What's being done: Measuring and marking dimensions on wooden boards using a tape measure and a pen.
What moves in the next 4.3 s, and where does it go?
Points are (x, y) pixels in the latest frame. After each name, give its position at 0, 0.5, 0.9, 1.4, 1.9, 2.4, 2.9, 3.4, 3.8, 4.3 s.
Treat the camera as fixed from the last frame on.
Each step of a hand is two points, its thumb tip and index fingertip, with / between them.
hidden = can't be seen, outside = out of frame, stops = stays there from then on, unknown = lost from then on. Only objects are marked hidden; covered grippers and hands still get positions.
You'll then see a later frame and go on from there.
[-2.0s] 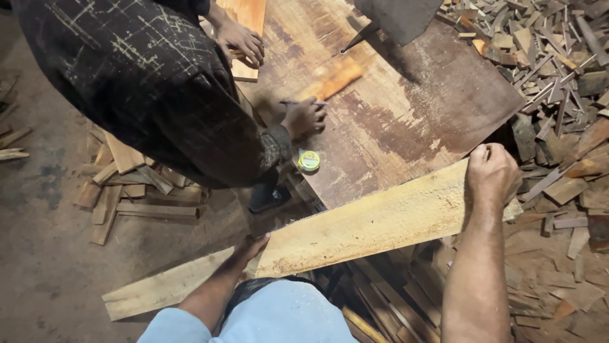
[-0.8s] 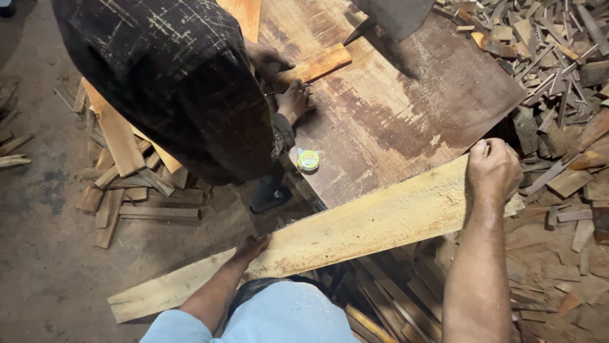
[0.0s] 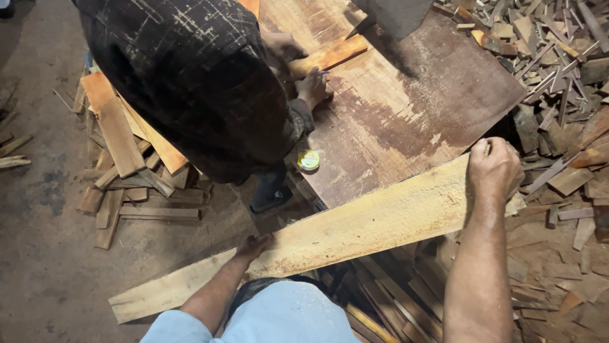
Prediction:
left hand: (272, 235)/(260, 242) (272, 236)/(261, 244) (269, 235)/(266, 243) (270, 238)/(264, 252) (271, 236)/(266, 239) (274, 237)/(271, 244) (278, 248)/(269, 243) (280, 252)/(272, 246) stops
right hand: (487, 141)/(487, 145) (485, 141)/(486, 144) (484, 140)/(486, 143) (486, 141)/(485, 147) (486, 142)/(485, 147) (487, 146)/(492, 147) (494, 146)/(497, 146) (499, 148)/(502, 148) (499, 147)/(505, 147) (504, 150)/(506, 151)

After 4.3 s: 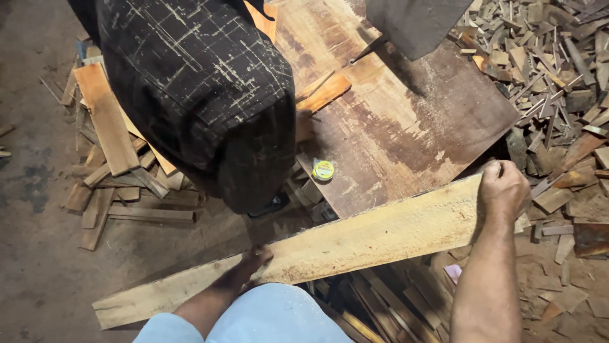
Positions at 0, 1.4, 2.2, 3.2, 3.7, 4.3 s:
long pale wooden plank: (322, 252) (324, 251) (327, 254) (325, 252) (313, 251) (306, 245)
left hand: (274, 252)/(267, 249) (276, 252)/(263, 246) (322, 171)/(330, 169) (273, 254)/(264, 249) (246, 272)/(247, 274) (232, 273)/(240, 275)
right hand: (496, 163)/(497, 165) (505, 164)/(503, 167) (504, 166)/(505, 166) (501, 165)/(502, 164) (504, 159)/(506, 159) (504, 149)/(505, 149)

